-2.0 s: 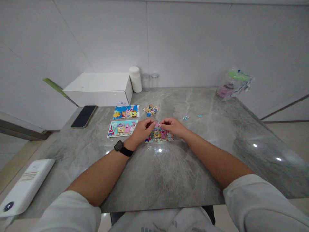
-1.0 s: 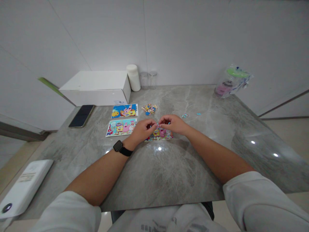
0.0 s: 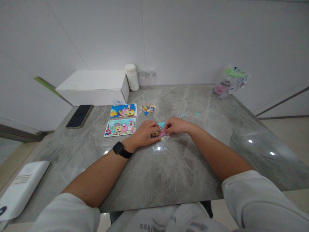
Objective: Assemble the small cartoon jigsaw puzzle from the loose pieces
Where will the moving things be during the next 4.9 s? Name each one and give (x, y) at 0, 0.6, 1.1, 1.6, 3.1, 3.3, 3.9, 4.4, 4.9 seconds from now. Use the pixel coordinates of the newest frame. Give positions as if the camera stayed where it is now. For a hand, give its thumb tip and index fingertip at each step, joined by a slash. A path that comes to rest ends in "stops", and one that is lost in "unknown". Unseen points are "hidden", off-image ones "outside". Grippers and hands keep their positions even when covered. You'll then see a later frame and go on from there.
light blue patterned jigsaw piece: (184, 115) (184, 115) (184, 115) (184, 115) (184, 115) (184, 115) (185, 115) (185, 114) (166, 116)
plain cyan jigsaw piece: (197, 114) (197, 114) (197, 114) (197, 114) (193, 115) (190, 114) hidden hidden hidden
left hand: (161, 140)/(161, 134) (161, 140)/(163, 136) (161, 140)/(163, 137) (161, 139)/(163, 135) (152, 121)/(151, 128) (152, 121)/(151, 128) (152, 122)/(152, 128) (152, 122)/(151, 128) (155, 123)/(154, 123)
right hand: (166, 133)/(165, 134) (167, 133)/(166, 133) (167, 130)/(166, 130) (168, 129)/(168, 128) (194, 116)/(193, 115) (190, 114)/(189, 114) (187, 116)/(185, 116) (187, 116)/(186, 116) (167, 117)/(167, 117)

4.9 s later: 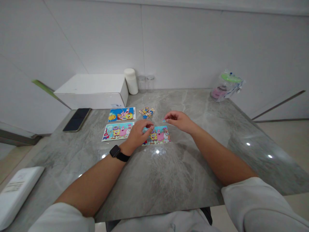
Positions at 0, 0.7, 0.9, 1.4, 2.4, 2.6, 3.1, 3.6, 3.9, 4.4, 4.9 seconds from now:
light blue patterned jigsaw piece: (165, 121) (156, 126) (156, 126) (155, 127) (166, 124) (165, 126) (164, 128) stops
left hand: (153, 127)/(153, 127) (153, 126)/(151, 130) (153, 125)/(152, 130) (153, 127)/(152, 130) (161, 141)/(164, 137) (162, 144)/(165, 139) (162, 146)/(166, 141) stops
right hand: (165, 121)/(165, 121) (155, 129)/(157, 130) (156, 129)/(158, 131) (155, 128)/(157, 130) (166, 125)/(166, 125) (165, 128)/(165, 129) stops

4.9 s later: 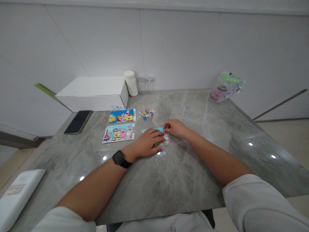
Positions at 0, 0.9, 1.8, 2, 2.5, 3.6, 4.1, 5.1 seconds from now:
turquoise patterned jigsaw piece: hidden (181, 119) (179, 122) (177, 122) (159, 125) (153, 128) stops
left hand: (163, 149)/(167, 142) (139, 119)/(144, 117) (135, 117)/(142, 118) (137, 118)/(142, 118) (154, 128)/(154, 131) stops
right hand: (165, 131)/(164, 130) (181, 120)/(181, 119) (182, 123)/(180, 124) (179, 123)/(178, 123) (159, 125)/(161, 123) (156, 132)/(156, 131) (154, 130)/(157, 129) (154, 129)/(157, 128)

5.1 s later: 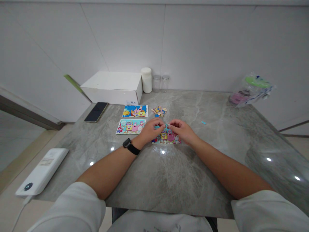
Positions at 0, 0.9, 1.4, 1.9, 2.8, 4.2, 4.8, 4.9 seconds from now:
turquoise patterned jigsaw piece: (167, 125) (167, 126) (157, 124) (158, 132) (157, 134) (158, 135) (162, 130) (162, 130)
left hand: (165, 126)/(164, 129) (163, 125)/(163, 129) (151, 127)/(152, 124) (155, 140)/(155, 133) (155, 143)/(158, 135) (156, 143)/(158, 139) (157, 144)/(160, 141) (157, 145)/(161, 142)
right hand: (167, 127)/(169, 127) (167, 127)/(169, 126) (160, 127)/(160, 125) (161, 134)/(160, 134) (160, 137)/(158, 137) (161, 136)/(159, 136) (163, 132)/(163, 132) (164, 134)/(163, 134)

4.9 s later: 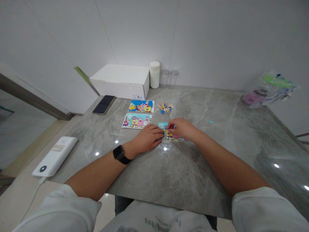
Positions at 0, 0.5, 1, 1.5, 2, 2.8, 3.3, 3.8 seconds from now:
turquoise patterned jigsaw piece: (167, 127) (166, 131) (167, 131) (166, 131) (164, 131) stops
left hand: (162, 141)/(166, 138) (162, 142)/(167, 139) (160, 136)/(162, 134) (162, 137)/(163, 133) stops

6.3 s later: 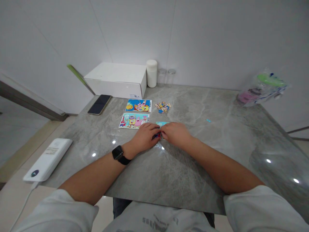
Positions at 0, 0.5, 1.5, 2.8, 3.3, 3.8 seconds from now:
turquoise patterned jigsaw piece: (165, 125) (168, 122) (158, 125) (161, 131) stops
left hand: (160, 138)/(163, 133) (160, 137)/(163, 131) (157, 126)/(155, 131) (159, 138)/(160, 134) stops
right hand: (163, 132)/(163, 132) (168, 121)/(167, 122) (160, 126)/(160, 126) (163, 132)/(163, 133) stops

